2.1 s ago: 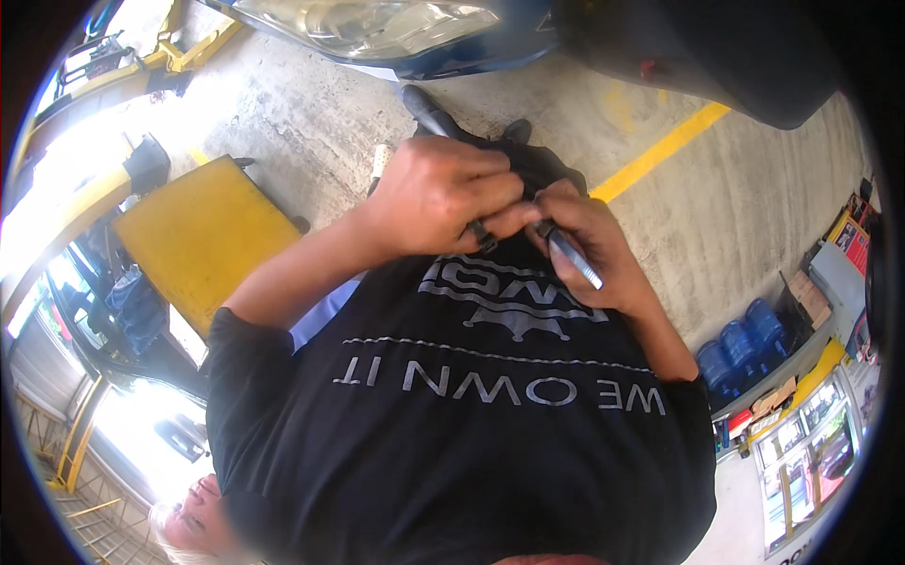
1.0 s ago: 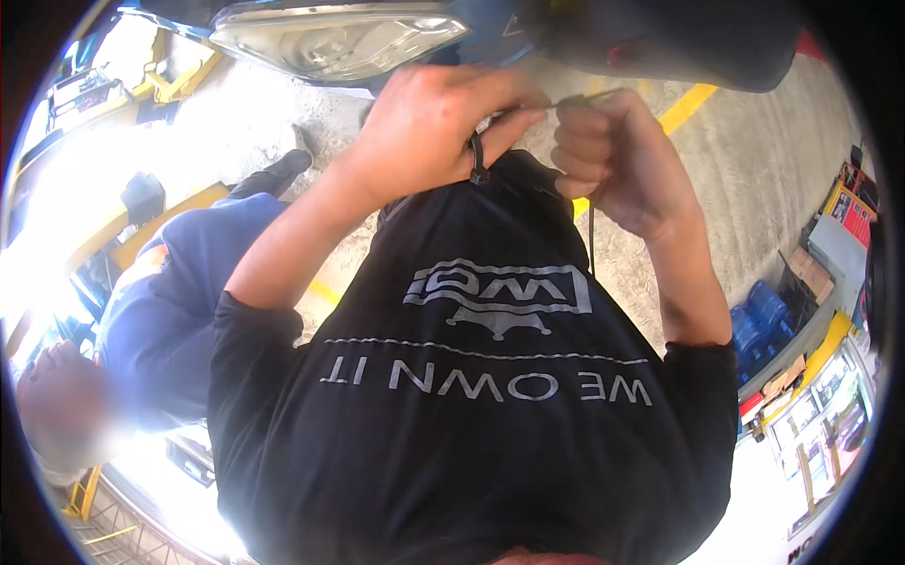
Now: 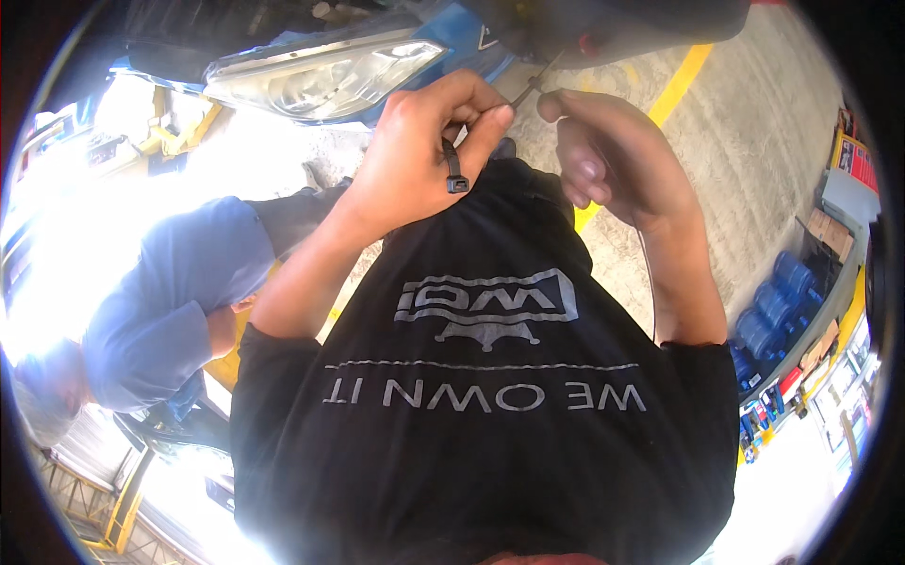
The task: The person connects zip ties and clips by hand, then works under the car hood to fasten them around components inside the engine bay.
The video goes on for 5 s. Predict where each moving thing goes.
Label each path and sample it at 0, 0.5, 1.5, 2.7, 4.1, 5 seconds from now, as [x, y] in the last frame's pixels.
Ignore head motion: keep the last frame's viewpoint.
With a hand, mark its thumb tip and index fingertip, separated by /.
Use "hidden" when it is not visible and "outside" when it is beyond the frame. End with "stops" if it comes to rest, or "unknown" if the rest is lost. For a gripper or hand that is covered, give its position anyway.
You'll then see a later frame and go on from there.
black zip ties: [532, 86] [531, 193] [578, 266] [472, 355] [586, 187] [582, 193]
left hand: [500, 119]/[488, 118] [506, 207]/[507, 188] [441, 273]/[435, 267] [396, 277]/[428, 279] [577, 217]/[581, 179] [574, 204]/[579, 178]
right hand: [575, 91]/[541, 120] [554, 186]/[553, 220] [661, 280]/[636, 266] [508, 299]/[495, 286] [607, 160]/[609, 175] [600, 183]/[606, 181]

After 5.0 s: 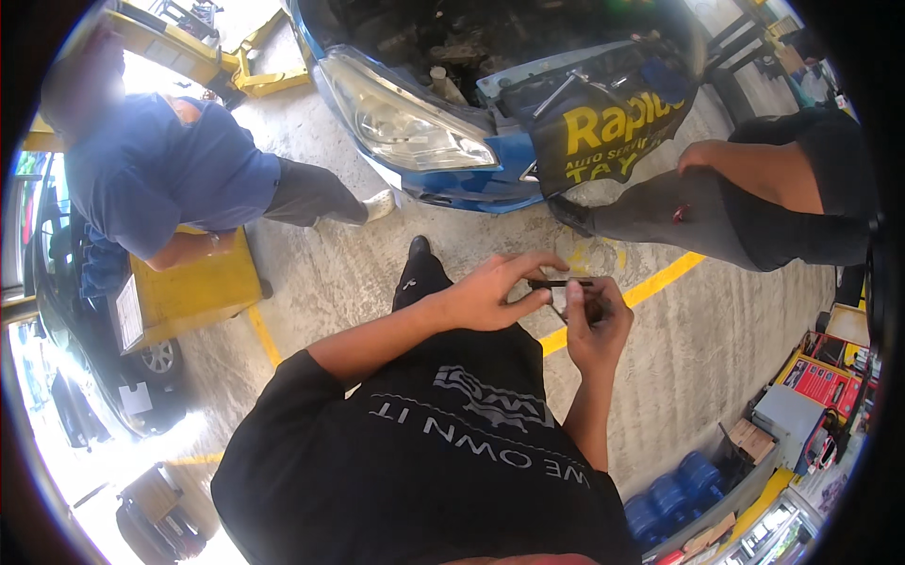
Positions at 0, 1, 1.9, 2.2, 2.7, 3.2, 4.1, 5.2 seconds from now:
black zip ties: [554, 285] [559, 296] [563, 295] [558, 305] [563, 318] [556, 327] [575, 333] [607, 378]
left hand: [546, 289]/[558, 273] [539, 285]/[538, 273] [539, 280]/[541, 268] [554, 282]/[557, 273] [568, 278]/[570, 289] [554, 266]/[540, 290] [555, 261]/[544, 271] [566, 340]/[580, 326]
right hand: [570, 283]/[575, 285] [604, 293]/[594, 284] [595, 304]/[580, 293] [587, 298]/[570, 291] [608, 285]/[578, 296] [587, 296]/[578, 301] [612, 274]/[589, 269] [814, 365]/[815, 372]

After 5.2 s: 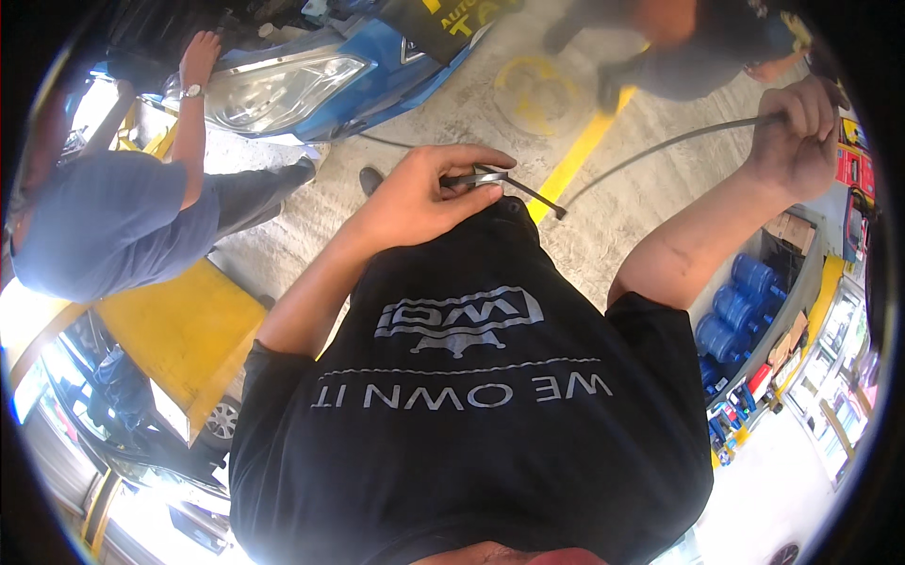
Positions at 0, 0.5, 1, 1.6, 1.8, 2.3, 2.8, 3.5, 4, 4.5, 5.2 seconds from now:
black zip ties: [560, 212] [481, 186] [478, 182] [472, 181] [469, 183] [461, 166] [462, 162] [509, 174] [574, 117] outside outside
left hand: [493, 191]/[506, 166] [449, 123]/[456, 163] [453, 118]/[456, 172] [448, 120]/[441, 173] [436, 122]/[436, 175] [433, 133]/[426, 188] [433, 131]/[438, 190] [483, 169]/[463, 197] [515, 100]/[486, 120] outside outside

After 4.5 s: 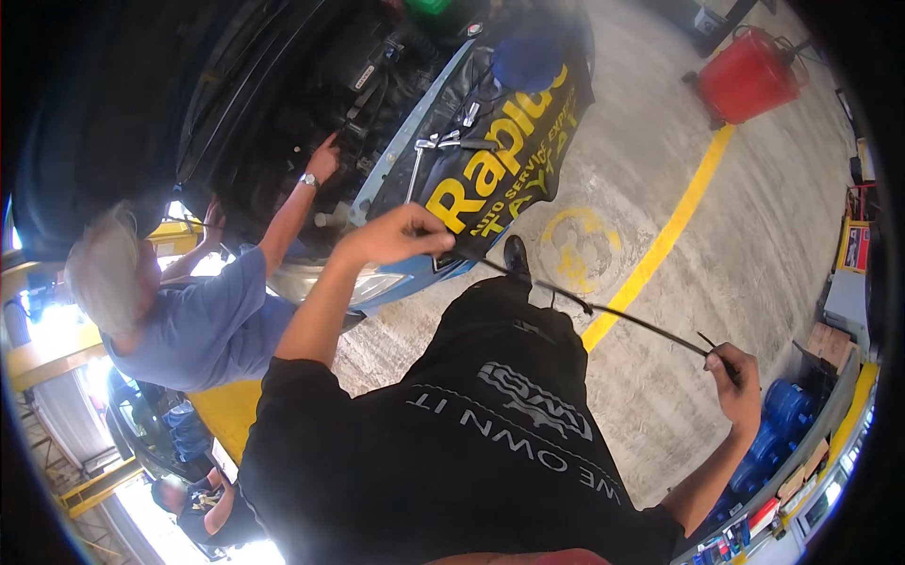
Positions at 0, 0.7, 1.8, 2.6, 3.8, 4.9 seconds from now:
black zip ties: [585, 307] [660, 170] [621, 33] [595, 65] [444, 112] [430, 104]
left hand: [450, 244]/[439, 254] [422, 233]/[420, 235] outside outside [455, 118]/[457, 115] [434, 106]/[436, 106]
right hand: [709, 356]/[713, 365] [725, 161]/[717, 151] [644, 72]/[642, 66] [555, 14]/[546, 29] [405, 93]/[404, 98] [391, 91]/[392, 95]

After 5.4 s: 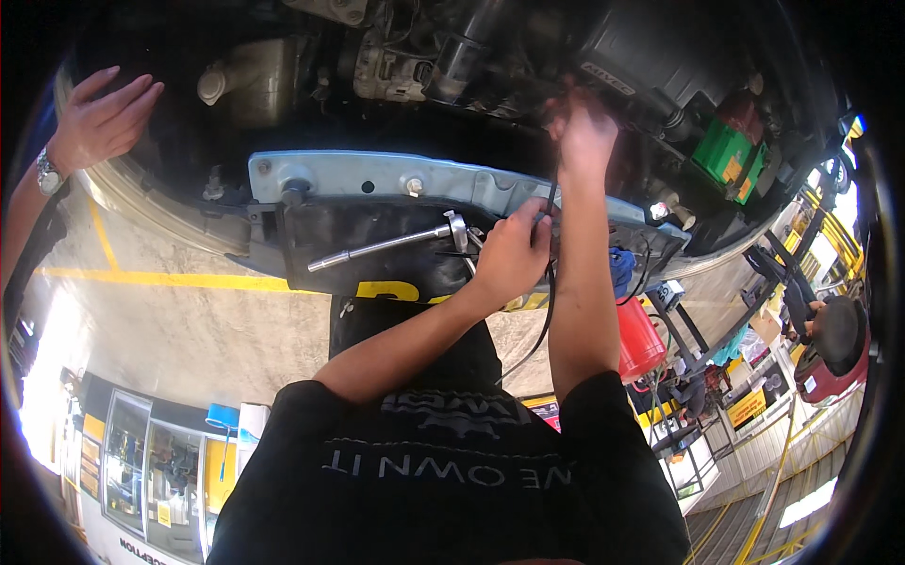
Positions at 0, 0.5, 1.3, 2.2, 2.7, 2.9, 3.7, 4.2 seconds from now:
black zip ties: [552, 198] [517, 194] [517, 56] [511, 78] [523, 87] [526, 106] hidden hidden
left hand: [547, 220]/[551, 216] [535, 194]/[535, 162] [522, 32]/[514, 36] [506, 49]/[511, 44] [524, 65]/[524, 57] [524, 83]/[521, 67] [580, 197]/[552, 153] [570, 215]/[543, 168]
right hand: [580, 87]/[564, 81] [547, 88]/[535, 80] [546, 73]/[537, 65] [536, 94]/[527, 92] [546, 92]/[542, 90] [545, 103]/[540, 103] [613, 118]/[605, 113] [604, 121]/[596, 116]

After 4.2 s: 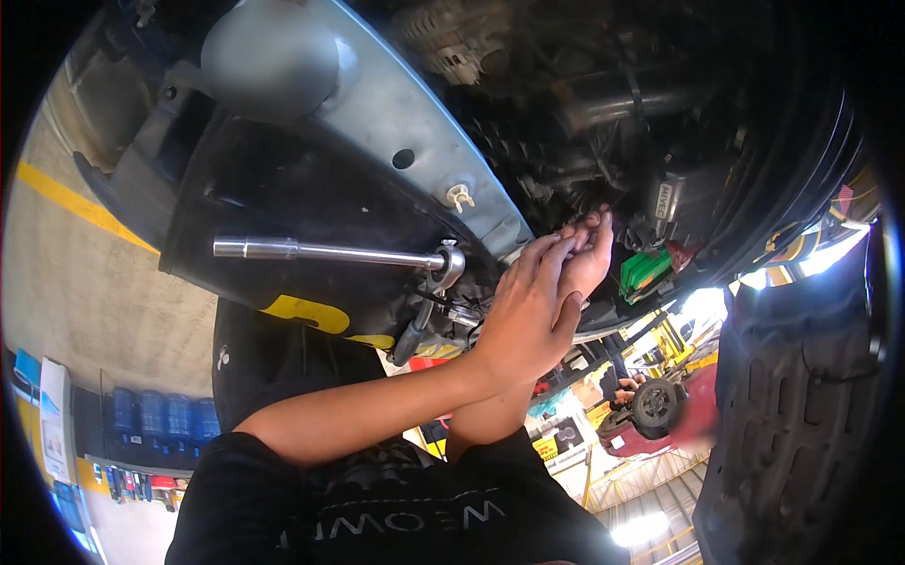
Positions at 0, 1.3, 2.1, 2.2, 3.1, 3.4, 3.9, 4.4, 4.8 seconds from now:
left hand: [575, 298]/[568, 241] [577, 287]/[566, 228] [580, 292]/[571, 231] [580, 290]/[570, 228] [584, 272]/[572, 219] [621, 225]/[617, 182] [637, 200]/[619, 163] [629, 212]/[614, 176] [631, 203]/[614, 158]
right hand: [608, 215]/[598, 205] [612, 198]/[599, 190] [617, 198]/[605, 191] [615, 195]/[604, 188] [623, 185]/[625, 182] [621, 187]/[618, 179] [614, 209]/[610, 202] stops

